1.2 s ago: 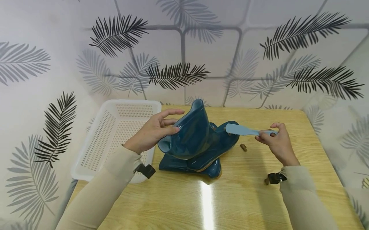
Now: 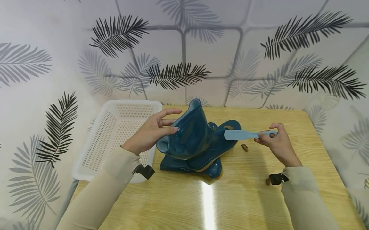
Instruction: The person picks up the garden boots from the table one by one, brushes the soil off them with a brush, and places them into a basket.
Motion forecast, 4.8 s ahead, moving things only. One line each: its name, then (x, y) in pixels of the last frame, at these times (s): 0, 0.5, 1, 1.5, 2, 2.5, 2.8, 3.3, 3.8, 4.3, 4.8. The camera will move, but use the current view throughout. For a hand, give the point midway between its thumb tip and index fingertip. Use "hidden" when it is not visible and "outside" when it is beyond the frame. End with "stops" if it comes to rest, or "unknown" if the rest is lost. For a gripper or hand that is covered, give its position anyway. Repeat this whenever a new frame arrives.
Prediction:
teal rubber garden boot: (199, 141) (199, 141) (200, 141) (200, 141) (200, 141) (200, 141) (201, 141) (200, 141) (199, 140) (199, 134) (202, 130)
light blue brush: (248, 135) (253, 129) (255, 126) (253, 124) (247, 124) (242, 125) (247, 119) (250, 120) (245, 124) (255, 120) (259, 119)
left hand: (181, 119) (181, 119) (182, 120) (183, 120) (183, 120) (183, 120) (185, 120) (183, 120) (181, 118) (181, 108) (184, 105)
right hand: (260, 130) (264, 127) (265, 124) (263, 121) (258, 119) (253, 118) (255, 115) (260, 116) (256, 120) (265, 120) (269, 121)

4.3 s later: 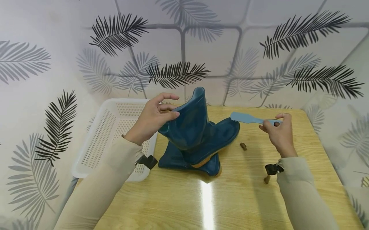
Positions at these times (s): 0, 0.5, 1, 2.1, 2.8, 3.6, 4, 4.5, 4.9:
teal rubber garden boot: (198, 133) (201, 129) (207, 121) (212, 135) (209, 137) (210, 140) (208, 141) stops
light blue brush: (254, 119) (258, 118) (261, 119) (261, 121) (260, 122) (259, 126) (244, 128) (228, 135) (238, 133)
left hand: (180, 107) (183, 104) (186, 98) (184, 100) (183, 102) (180, 110) (176, 112) stops
right hand: (264, 119) (268, 120) (271, 120) (271, 122) (271, 123) (268, 125) (256, 126) (241, 129) (250, 128)

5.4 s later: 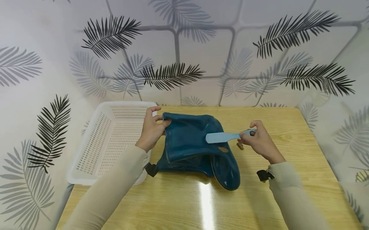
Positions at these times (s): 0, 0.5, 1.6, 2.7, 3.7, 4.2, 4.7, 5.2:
light blue brush: (229, 136) (225, 134) (224, 132) (231, 130) (236, 133) (232, 136) stops
right hand: (242, 130) (239, 127) (238, 123) (244, 124) (248, 127) (246, 129) (246, 130) (248, 132)

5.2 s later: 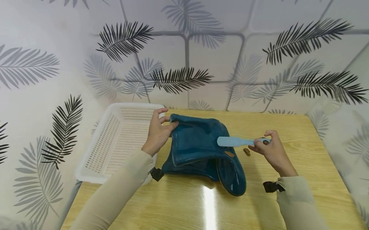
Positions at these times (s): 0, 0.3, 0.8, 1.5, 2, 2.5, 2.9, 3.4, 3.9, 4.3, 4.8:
light blue brush: (242, 142) (253, 141) (259, 146) (247, 152) (242, 149) (246, 144) (252, 149) (242, 151) (242, 149) (256, 149) (249, 152)
left hand: (175, 115) (175, 115) (173, 116) (171, 117) (172, 116) (170, 117) (170, 117) (170, 116) (169, 117) stops
right hand: (256, 137) (265, 138) (269, 142) (260, 145) (258, 142) (260, 138) (265, 142) (257, 145) (258, 142) (269, 143) (262, 145)

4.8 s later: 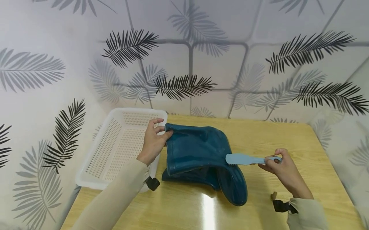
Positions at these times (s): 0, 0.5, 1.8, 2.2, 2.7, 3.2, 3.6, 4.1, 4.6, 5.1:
teal rubber garden boot: (205, 152) (205, 153) (212, 151) (192, 139) (157, 126) (113, 117) (103, 122) (104, 128) (113, 129) (109, 130)
light blue brush: (251, 160) (248, 158) (258, 162) (258, 164) (253, 166) (252, 167) (252, 167) (253, 169) (253, 170) (250, 170)
left hand: (170, 124) (171, 124) (188, 111) (176, 101) (130, 88) (86, 77) (79, 87) (89, 98) (94, 106) (84, 114)
right hand: (265, 153) (262, 152) (271, 157) (270, 159) (264, 160) (264, 161) (263, 161) (263, 163) (265, 164) (261, 163)

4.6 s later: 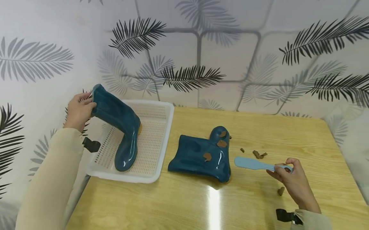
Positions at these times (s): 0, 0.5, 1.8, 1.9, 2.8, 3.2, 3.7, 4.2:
teal rubber garden boot: (206, 156) (206, 156) (206, 156) (206, 156) (206, 156) (206, 156) (213, 152) (216, 152)
light blue brush: (261, 165) (258, 165) (257, 164) (258, 164) (254, 165) stops
left hand: (102, 98) (92, 106) (165, 137) (168, 139) (185, 153) (184, 152) (185, 147) (181, 138)
right hand: (273, 160) (269, 159) (268, 158) (268, 158) (266, 159) stops

